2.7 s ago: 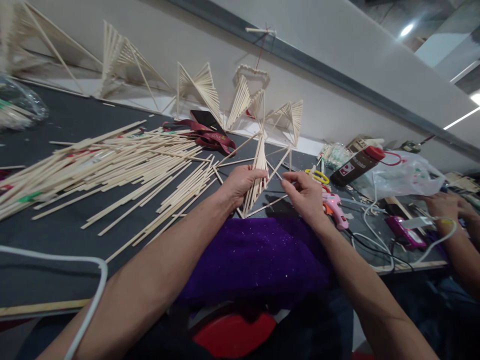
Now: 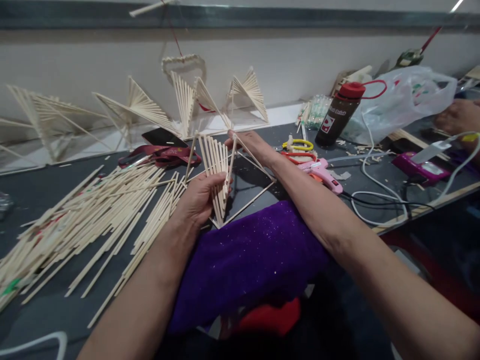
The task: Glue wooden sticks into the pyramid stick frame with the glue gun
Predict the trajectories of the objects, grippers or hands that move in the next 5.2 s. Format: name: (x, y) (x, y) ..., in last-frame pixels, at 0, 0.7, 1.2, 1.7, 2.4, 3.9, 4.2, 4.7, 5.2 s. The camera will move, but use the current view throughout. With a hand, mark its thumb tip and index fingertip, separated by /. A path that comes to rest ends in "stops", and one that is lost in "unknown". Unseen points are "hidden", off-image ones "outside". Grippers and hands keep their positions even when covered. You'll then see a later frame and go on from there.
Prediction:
short wooden stick: hidden hidden hidden hidden hidden hidden (126, 230) (227, 174) (253, 109)
left hand: (228, 177)/(230, 173) (229, 177)/(231, 173) (226, 176)/(229, 173) (196, 167)/(199, 170) (182, 240)/(185, 236) (127, 234)/(129, 238) (132, 229)/(137, 216) (226, 198)/(231, 191) (192, 168)/(187, 164)
right hand: (223, 129)/(227, 151) (224, 130)/(226, 151) (230, 127)/(231, 146) (261, 85)/(266, 109) (250, 210)/(248, 210) (253, 214)/(258, 216) (253, 210)/(252, 213) (226, 148)/(228, 149) (238, 69)/(243, 81)

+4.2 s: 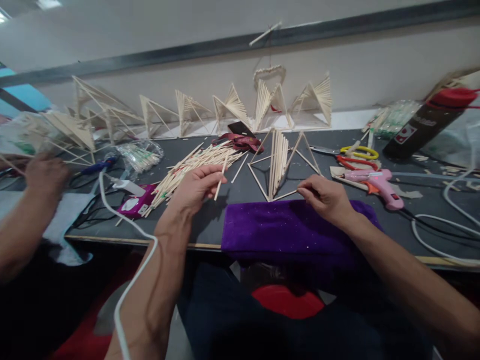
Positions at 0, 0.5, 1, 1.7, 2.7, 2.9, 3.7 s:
short wooden stick: (221, 177) (296, 152) (323, 110) (286, 143) (286, 148) stops
left hand: (225, 176)/(226, 172) (292, 167)/(293, 166) (265, 148)/(260, 146) (283, 159)/(289, 162) stops
right hand: (301, 190)/(298, 193) (304, 133)/(301, 136) (320, 78)/(321, 87) (280, 119)/(285, 120) (283, 132)/(284, 132) (284, 135)/(285, 135) (281, 133)/(288, 139)

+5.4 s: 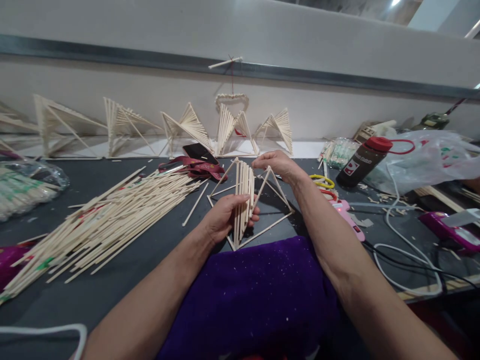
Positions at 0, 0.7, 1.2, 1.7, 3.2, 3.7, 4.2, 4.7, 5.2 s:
short wooden stick: (253, 187) (253, 187) (253, 187) (251, 186) (210, 177) (230, 180) (233, 174) (239, 175) (247, 176)
long wooden stick: hidden hidden hidden hidden hidden hidden (178, 178) (259, 145) (253, 152)
left hand: (251, 197)/(257, 199) (250, 199)/(257, 199) (250, 198)/(258, 199) (246, 195)/(255, 197) (201, 202)/(202, 195) (194, 224)/(188, 229) (155, 211)/(153, 211) (241, 181)/(234, 182) (239, 194)/(230, 198)
right hand: (254, 166)/(253, 167) (254, 171)/(253, 169) (256, 172)/(253, 169) (255, 171)/(255, 170) (211, 157)/(212, 150) (225, 151)/(230, 154) (243, 142)/(241, 149) (268, 118)/(267, 131) (253, 126)/(265, 144)

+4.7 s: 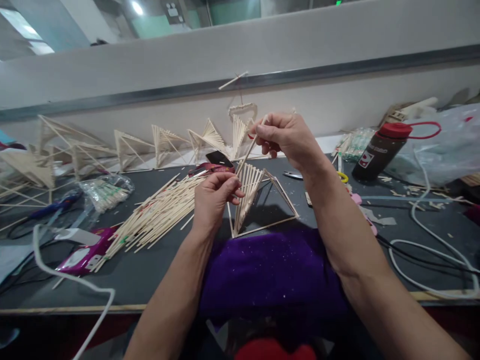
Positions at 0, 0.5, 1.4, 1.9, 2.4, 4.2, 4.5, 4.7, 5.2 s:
short wooden stick: (234, 172) (236, 172) (223, 179) hidden hidden hidden hidden hidden (217, 187)
long wooden stick: (251, 147) (243, 154) (199, 173) (191, 173) (191, 165) hidden (183, 174) (179, 175) (187, 181)
left hand: (240, 178)/(236, 179) (238, 188)/(234, 193) (220, 180)/(218, 181) (219, 176)/(215, 182) (221, 173)/(214, 180) unknown
right hand: (251, 126)/(256, 135) (233, 135)/(248, 146) (221, 173)/(222, 174) (221, 190)/(217, 191) (225, 189)/(219, 190) unknown

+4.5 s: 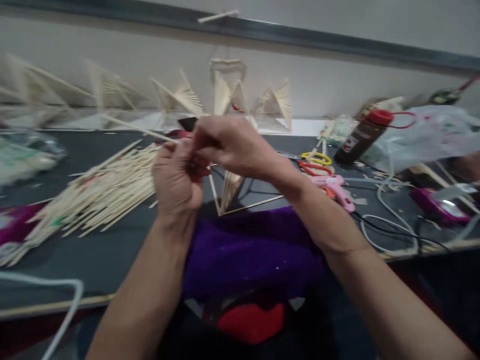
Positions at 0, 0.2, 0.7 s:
long wooden stick: (146, 131) (140, 131) (152, 143)
right hand: (197, 150)/(189, 151) (208, 158)/(199, 161) (203, 146)/(202, 147)

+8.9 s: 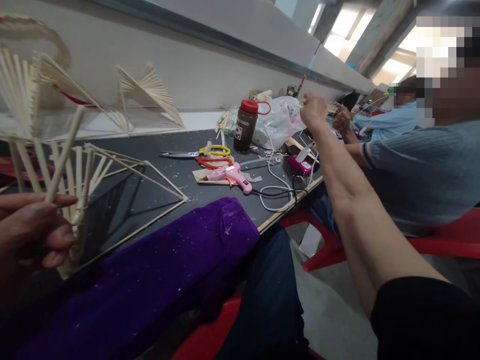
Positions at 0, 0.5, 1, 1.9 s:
long wooden stick: hidden outside outside (93, 137)
right hand: (306, 104)/(303, 100) outside/(7, 140) unknown

